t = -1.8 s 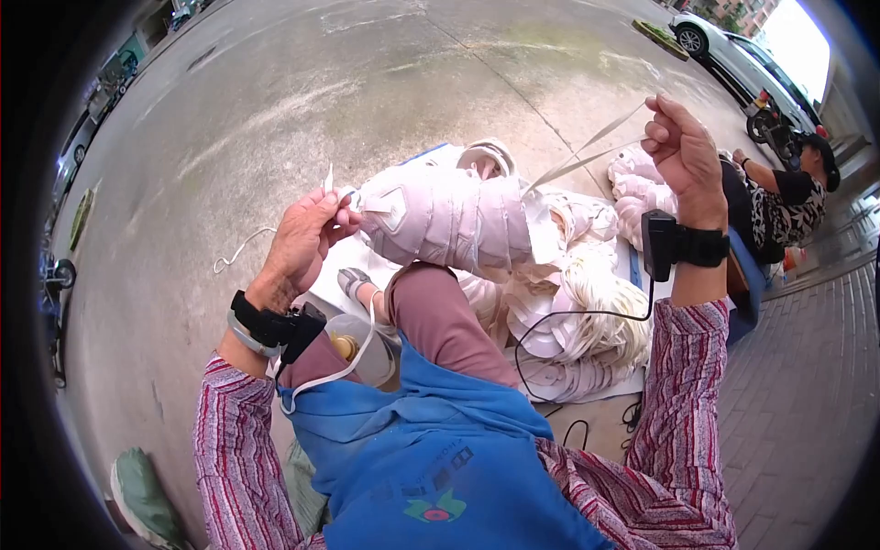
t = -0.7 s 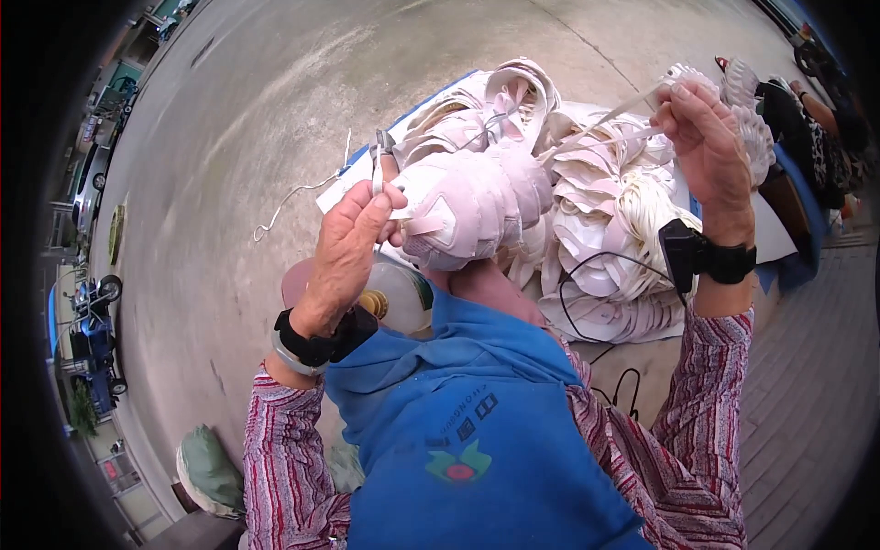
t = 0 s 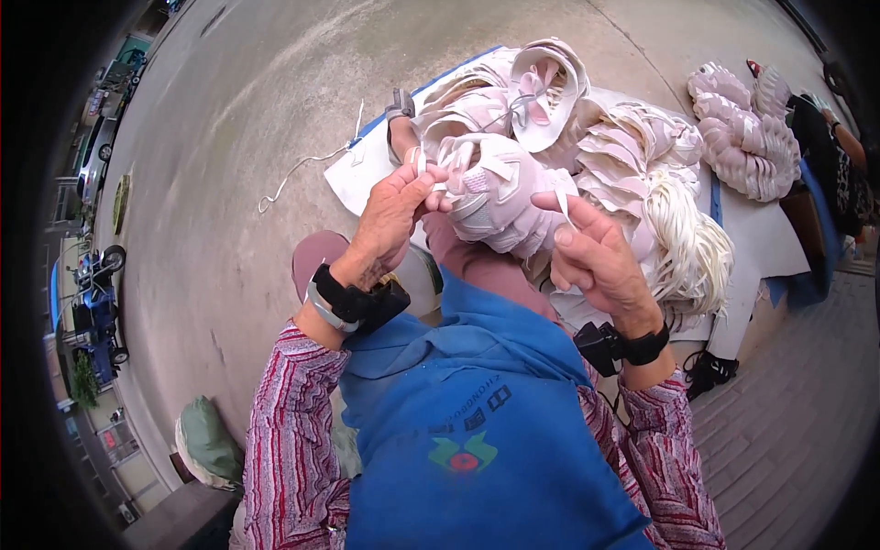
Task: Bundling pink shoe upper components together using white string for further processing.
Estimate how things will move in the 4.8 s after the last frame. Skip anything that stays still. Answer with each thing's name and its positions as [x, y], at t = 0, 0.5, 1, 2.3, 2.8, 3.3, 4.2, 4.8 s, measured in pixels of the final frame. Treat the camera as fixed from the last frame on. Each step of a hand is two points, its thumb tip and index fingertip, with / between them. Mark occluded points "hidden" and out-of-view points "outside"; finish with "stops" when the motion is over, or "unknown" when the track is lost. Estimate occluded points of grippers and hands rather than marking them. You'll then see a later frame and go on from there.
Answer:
stack of pink shoe uppers: [502, 195] [511, 195] [482, 176] [481, 181] [507, 184] [486, 175] [499, 166] [474, 177]
white string: [564, 206] [497, 258] [436, 222] [462, 243] [462, 241] [410, 220] [455, 181] [411, 191]
left hand: [431, 174]/[446, 177] [493, 264]/[506, 266] [412, 208]/[426, 208] [452, 245]/[467, 253] [460, 251]/[470, 254] [378, 210]/[394, 217] [442, 184]/[452, 198] [399, 199]/[421, 211]
right hand: [568, 231]/[540, 224] [492, 246]/[491, 285] [454, 227]/[451, 243] [463, 234]/[451, 240] [468, 229]/[454, 239] [469, 225]/[468, 201] [450, 231]/[466, 229] [499, 214]/[495, 196]

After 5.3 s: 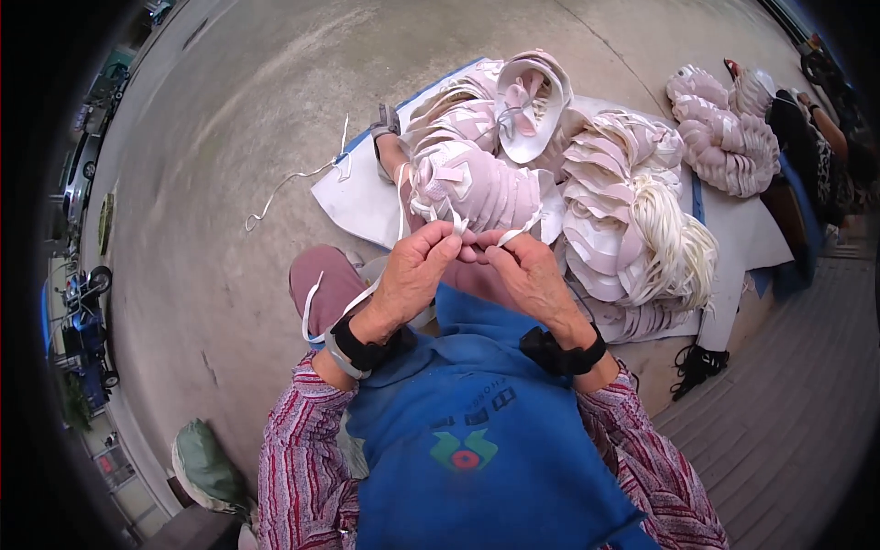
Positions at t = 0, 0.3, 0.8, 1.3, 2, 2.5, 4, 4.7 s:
stack of pink shoe uppers: [481, 190] [489, 192] [481, 200] [493, 192] [498, 188] [483, 182] [492, 176] [501, 179]
white string: [461, 228] [477, 235] [478, 250] [473, 233] [422, 240] [518, 224] [457, 220] [456, 226]
left hand: [457, 237]/[471, 237] [470, 243]/[482, 246] [472, 256]/[483, 263] [469, 245]/[475, 251] [410, 250]/[420, 258] [507, 220]/[508, 233] [452, 231]/[451, 223] [439, 228]/[430, 254]
right hand: [494, 251]/[485, 238] [512, 251]/[499, 242] [503, 266]/[486, 249] [500, 252]/[481, 237] [477, 247]/[470, 234] [520, 224]/[503, 223] [475, 200]/[472, 208] [481, 208]/[483, 218]

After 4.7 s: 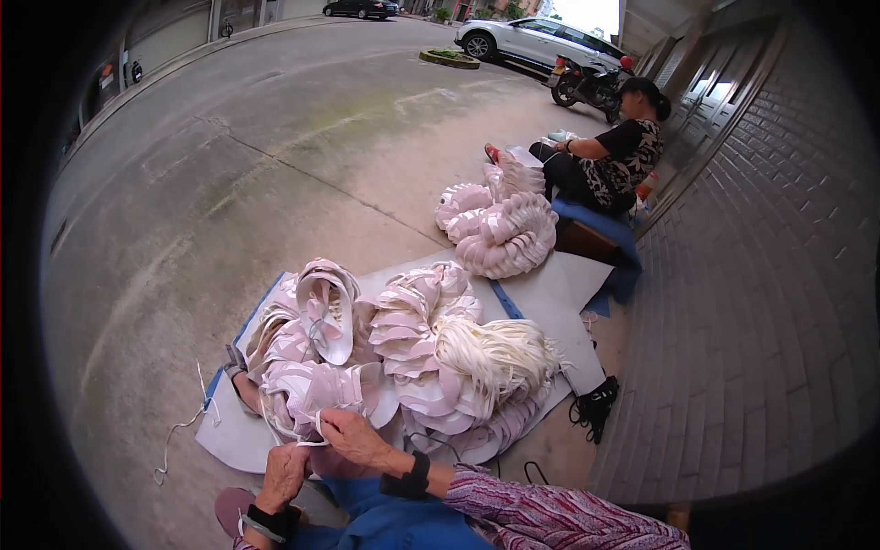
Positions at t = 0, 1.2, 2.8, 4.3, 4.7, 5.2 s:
stack of pink shoe uppers: [325, 393] [313, 403] [299, 412] stops
white string: [314, 441] [342, 452] [327, 451] [337, 456] [314, 435] [316, 432]
left hand: [303, 448]/[308, 468] [331, 456]/[333, 472] [322, 461]/[337, 463] [351, 468]/[349, 473] [322, 437]/[334, 446] [321, 433]/[334, 440]
right hand: [321, 422]/[328, 427] [351, 433]/[348, 436] [341, 435]/[331, 447] [342, 448]/[340, 452] [353, 450]/[345, 441] [357, 451]/[345, 448]

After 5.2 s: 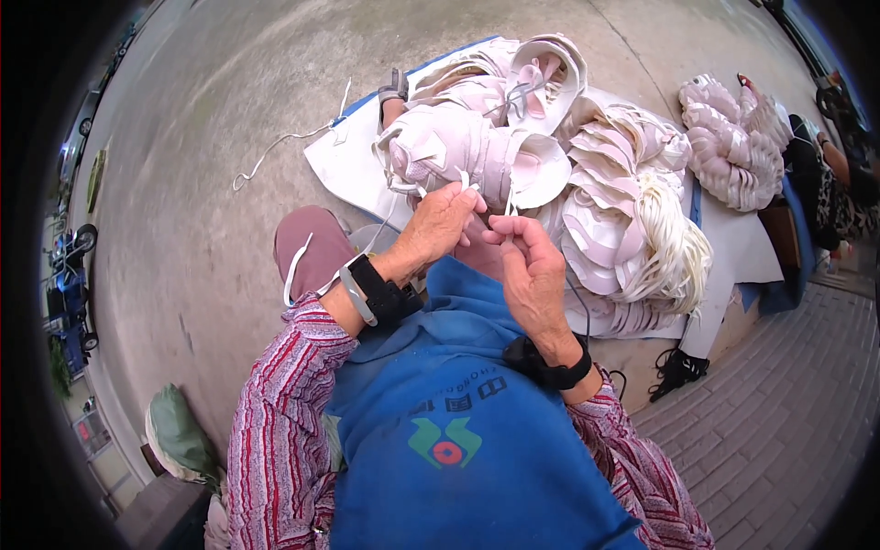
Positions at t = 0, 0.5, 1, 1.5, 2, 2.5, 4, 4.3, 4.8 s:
white string: [470, 190] [486, 206] [493, 203] [498, 226] [507, 212] [507, 205] [478, 247] [494, 241] [486, 230]
left hand: [473, 194]/[481, 211] [484, 212]/[488, 229] [488, 202]/[498, 217] [495, 244]/[502, 249] [516, 227]/[504, 246] [520, 220]/[501, 245] [486, 217]/[484, 207] [487, 232]/[485, 221] [484, 228]/[484, 215]
right hand: [507, 240]/[497, 228] [507, 242]/[491, 233] [522, 229]/[508, 214] [507, 241]/[500, 210] [514, 238]/[514, 202] [519, 233]/[514, 204] [496, 289]/[502, 297] [526, 254]/[525, 252] [491, 225]/[495, 218]

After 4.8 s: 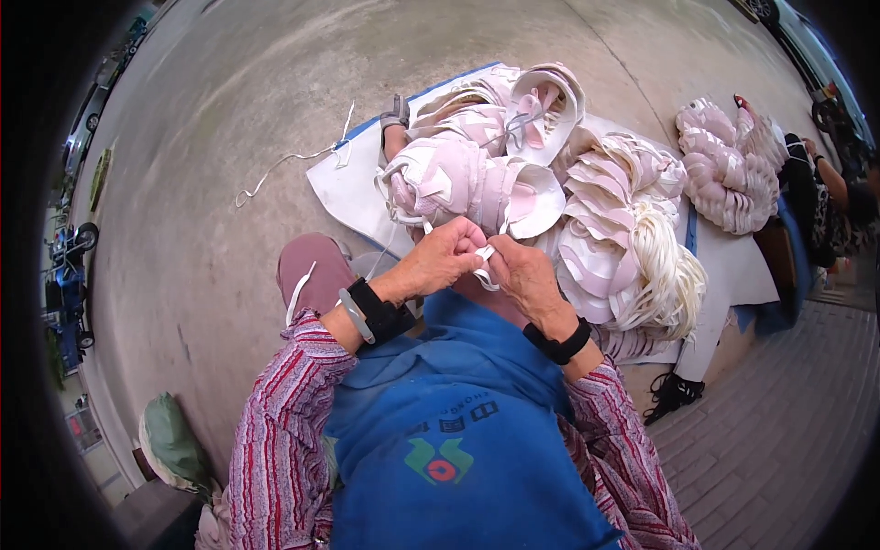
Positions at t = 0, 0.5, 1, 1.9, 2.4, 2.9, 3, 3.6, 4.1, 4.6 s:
stack of pink shoe uppers: [472, 186] [457, 178] [458, 188] [452, 189] [457, 188] [484, 208] [486, 207] [479, 186] [497, 185] [490, 190]
white string: [485, 261] [437, 214] [461, 235] [473, 227] [457, 212] [459, 211] [462, 212] [454, 247] [451, 231] [452, 231]
left hand: [484, 259]/[484, 247] [439, 224]/[436, 240] [464, 238]/[455, 251] [460, 255]/[449, 261] [409, 188]/[425, 205] [473, 248]/[470, 229] [473, 257]/[475, 238] [475, 229]/[472, 233] [471, 224]/[471, 218] [470, 227]/[472, 216]
right hand: [491, 257]/[495, 250] [449, 213]/[456, 215] [473, 282]/[477, 284] [509, 197]/[503, 201] [488, 206]/[474, 224] [445, 238]/[442, 242] [446, 240]/[444, 235] [502, 219]/[476, 197] [488, 220]/[474, 215] [491, 222]/[485, 223]

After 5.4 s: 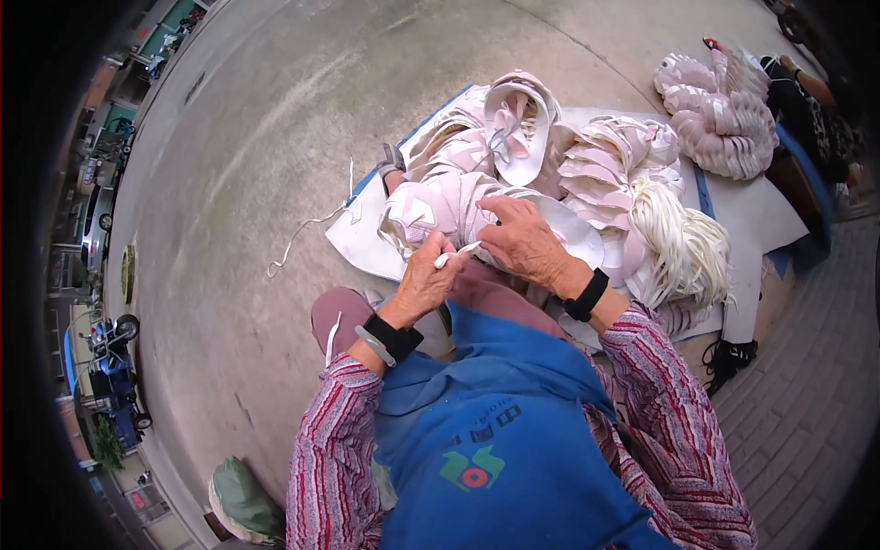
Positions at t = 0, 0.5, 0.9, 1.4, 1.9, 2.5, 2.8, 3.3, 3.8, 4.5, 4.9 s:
stack of pink shoe uppers: [481, 213] [494, 224] [493, 218] [491, 222] [488, 221] [475, 223] [468, 238] [489, 220] [486, 227] [461, 230] [454, 234]
white string: [458, 253] [466, 261] [467, 261] [464, 264] [465, 260] [401, 262] [455, 260] [451, 241] [445, 247] [427, 247] [436, 249]
left hand: [466, 259]/[452, 260] [466, 259]/[453, 263] [473, 269]/[466, 263] [474, 260]/[469, 245] [469, 255]/[461, 247] [420, 262]/[414, 279] [449, 271]/[451, 282] [445, 239]/[441, 244] [453, 246]/[445, 247] [450, 256]/[448, 260] [456, 260]/[448, 256]
right hand: [483, 243]/[485, 238] [483, 297]/[494, 309] [493, 251]/[483, 236] [474, 258]/[476, 274] [477, 239]/[476, 250] [427, 245]/[436, 267] [468, 239]/[472, 255] [483, 224]/[478, 235] [455, 253]/[454, 247] [476, 240]/[441, 224] [464, 250]/[457, 245]

